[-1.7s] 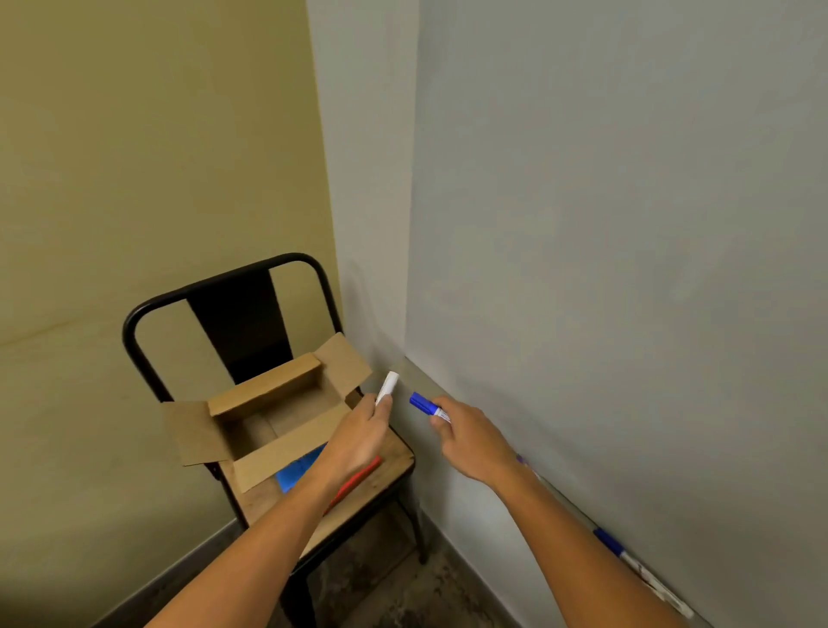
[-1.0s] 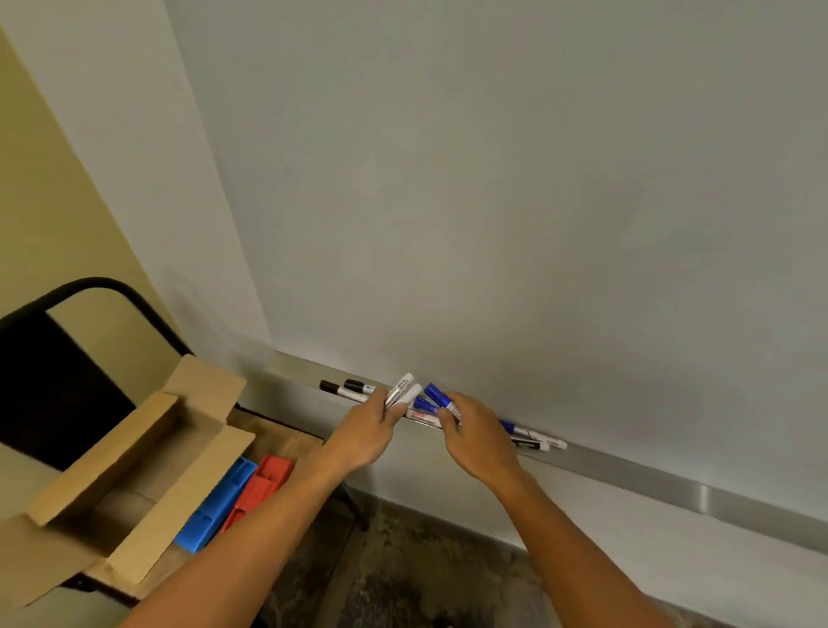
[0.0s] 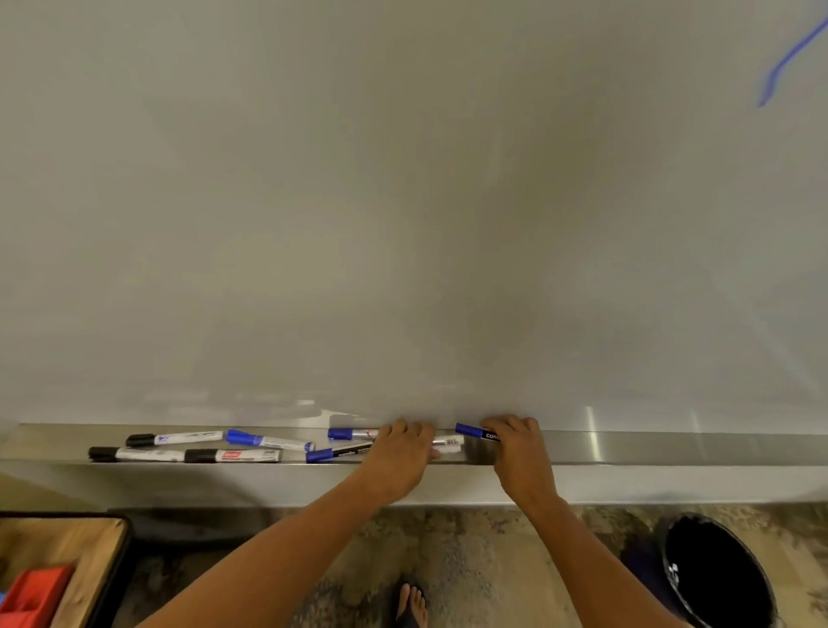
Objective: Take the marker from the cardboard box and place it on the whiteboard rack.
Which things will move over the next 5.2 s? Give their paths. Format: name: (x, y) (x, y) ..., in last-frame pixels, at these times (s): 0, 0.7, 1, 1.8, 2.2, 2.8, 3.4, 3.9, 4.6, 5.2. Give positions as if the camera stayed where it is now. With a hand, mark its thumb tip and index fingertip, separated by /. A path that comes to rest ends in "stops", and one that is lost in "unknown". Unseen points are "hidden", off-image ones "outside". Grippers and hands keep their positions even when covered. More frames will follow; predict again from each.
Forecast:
pair of markers, one black-capped and one blue-capped: (437, 444) (451, 455) (444, 452) (433, 448) stops
left hand: (430, 447)/(427, 431) (445, 466)/(445, 439) (442, 456)/(436, 436) (202, 524)/(195, 500) outside outside outside outside outside outside
right hand: (496, 454)/(484, 430) (496, 456)/(491, 439) (472, 440)/(466, 429) (253, 503)/(237, 488) outside outside outside outside outside outside

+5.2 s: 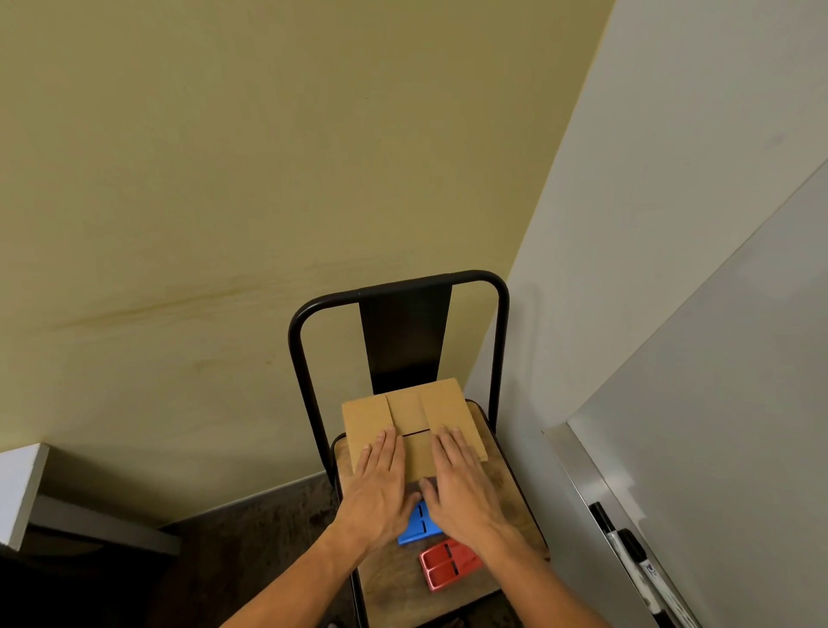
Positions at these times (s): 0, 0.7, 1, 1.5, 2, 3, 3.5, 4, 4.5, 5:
left hand: (421, 486)/(398, 432) (414, 496)/(402, 445) (429, 490)/(421, 437) (478, 533)/(484, 474) (546, 622)/(555, 552) outside outside outside outside outside
right hand: (419, 476)/(433, 427) (419, 468)/(437, 425) (429, 470)/(449, 433) (492, 524)/(518, 489) outside outside outside outside outside outside

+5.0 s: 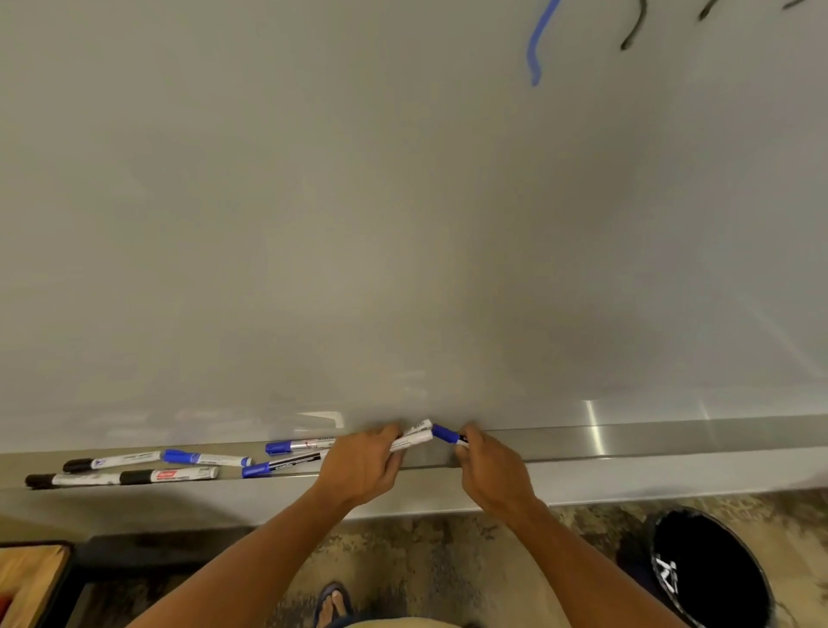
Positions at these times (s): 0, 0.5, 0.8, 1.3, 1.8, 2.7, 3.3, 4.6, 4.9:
blue-capped white marker: (453, 436) (500, 442) (505, 442) (496, 435) (446, 434) (411, 438) (415, 436) (390, 439) (390, 439)
pair of markers, one black-capped and one blue-capped: (409, 436) (446, 447) (455, 451) (445, 457) (431, 456) (408, 455) (406, 455) (390, 456) (390, 456)
blue-capped marker with black label: (285, 462) (285, 462) (285, 462) (285, 462) (285, 462) (285, 462) (285, 462) (281, 469) (272, 473)
left hand: (402, 445)/(397, 439) (437, 453)/(434, 436) (453, 463)/(441, 441) (430, 474)/(427, 451) (405, 488)/(416, 453) (393, 461)/(389, 432) (391, 462)/(385, 438) (293, 498)/(303, 466) (291, 472)/(295, 455)
right hand: (454, 448)/(459, 444) (498, 446)/(503, 448) (503, 447)/(507, 447) (490, 443)/(492, 440) (461, 451)/(451, 430) (426, 489)/(419, 449) (417, 491)/(411, 449) (321, 461)/(306, 441) (318, 465)/(309, 448)

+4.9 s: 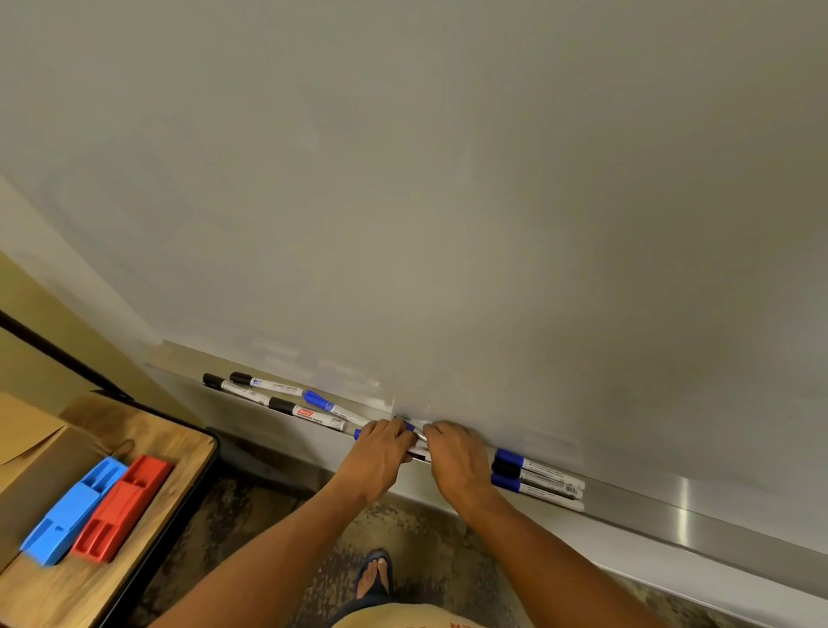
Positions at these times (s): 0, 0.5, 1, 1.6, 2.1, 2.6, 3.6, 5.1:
blue-capped marker with silver and red label: (417, 431) (425, 430) (413, 426) (430, 430) (476, 437) (550, 454) (547, 471) (537, 465)
blue-capped marker with black label: (388, 445) (376, 434) (358, 418) (367, 420) (415, 432) (449, 442) (458, 464) (456, 461)
white marker with light blue cap: (338, 410) (338, 410) (338, 410) (335, 410) (400, 420) (442, 434) (448, 451) (452, 452)
left hand: (406, 451)/(412, 437) (397, 453)/(397, 441) (362, 421)/(362, 411) (355, 421)/(369, 411) (400, 438)/(427, 421) (445, 456)/(464, 443) (465, 472)/(475, 461) (435, 481)/(459, 462)
right hand: (432, 455)/(428, 435) (435, 458)/(430, 424) (407, 434)/(416, 442) (425, 439)/(433, 448) (472, 443)/(474, 450) (543, 460)/(540, 467) (544, 477)/(541, 476) (530, 473)/(530, 472)

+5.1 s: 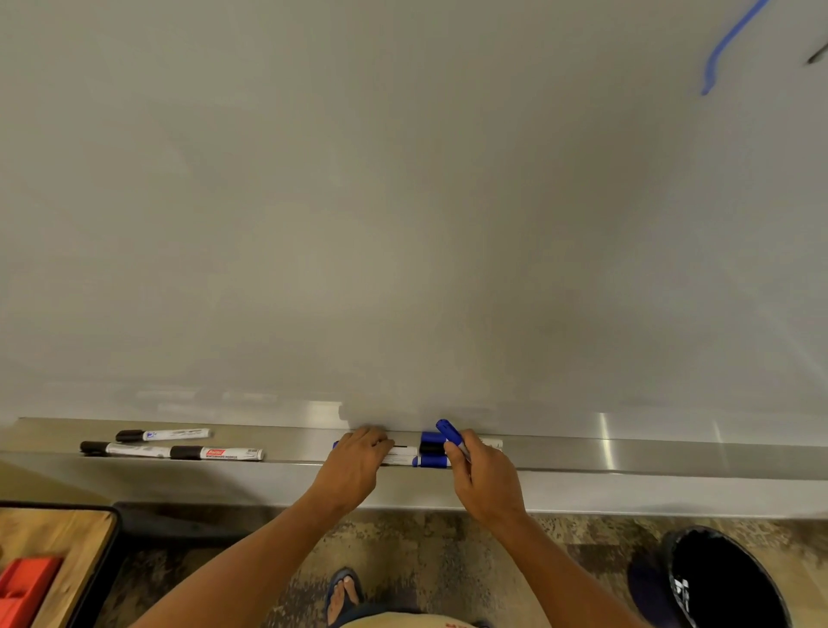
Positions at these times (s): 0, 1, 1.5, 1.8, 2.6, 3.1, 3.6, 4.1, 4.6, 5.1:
blue-capped marker with silver and red label: (454, 436) (387, 440) (365, 435) (368, 439) (385, 438) stops
blue-capped marker with black label: (386, 456) (380, 457) (363, 457) (368, 458) (384, 460) (386, 461) (384, 461) stops
white marker with light blue cap: (380, 448) (381, 449) (364, 447) (369, 449) (385, 449) stops
left hand: (369, 481)/(388, 455) (370, 456)/(363, 433) (344, 439)/(345, 424) (341, 438)/(346, 431) (344, 445)/(349, 429) (354, 457)/(354, 435) (353, 452)/(354, 432) (359, 456)/(352, 436) (290, 512)/(279, 492) (193, 521)/(181, 503)
right hand: (449, 446)/(450, 445) (399, 453)/(393, 435) (369, 460)/(367, 428) (382, 464)/(377, 439) (437, 466)/(434, 440) (433, 459)/(433, 437) (432, 455)/(432, 439) (415, 452)/(411, 425) (355, 504)/(344, 474) (274, 500)/(261, 475)

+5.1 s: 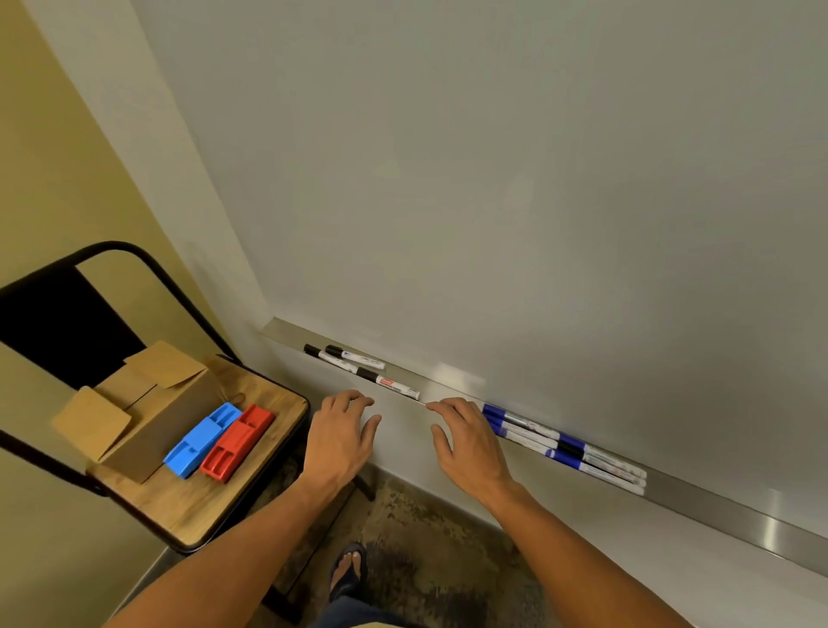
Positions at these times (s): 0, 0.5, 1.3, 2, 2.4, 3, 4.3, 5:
black-capped marker with blue logo: (354, 357) (354, 357) (354, 357) (354, 357) (361, 357) (371, 366) hidden (457, 403)
black-capped white marker: (331, 359) (331, 359) (342, 367) (342, 360) (366, 375) (370, 375) (456, 412) (451, 411)
black-capped marker with red label: (388, 383) (388, 383) (383, 385) (382, 365) (403, 366) (419, 387) (498, 441) (491, 443)
left hand: (374, 415)/(367, 401) (332, 380)/(332, 365) (331, 377)/(334, 362) (342, 362)/(339, 361) (353, 378)/(358, 366) (348, 379)/(360, 367) (442, 408)/(458, 405) (440, 402)/(456, 395)
right hand: (433, 423)/(427, 402) (378, 381)/(382, 360) (368, 379)/(378, 372) (370, 361)/(378, 357) (391, 363)/(400, 365) (405, 384)/(419, 386) (484, 436)/(493, 432) (478, 438)/(490, 433)

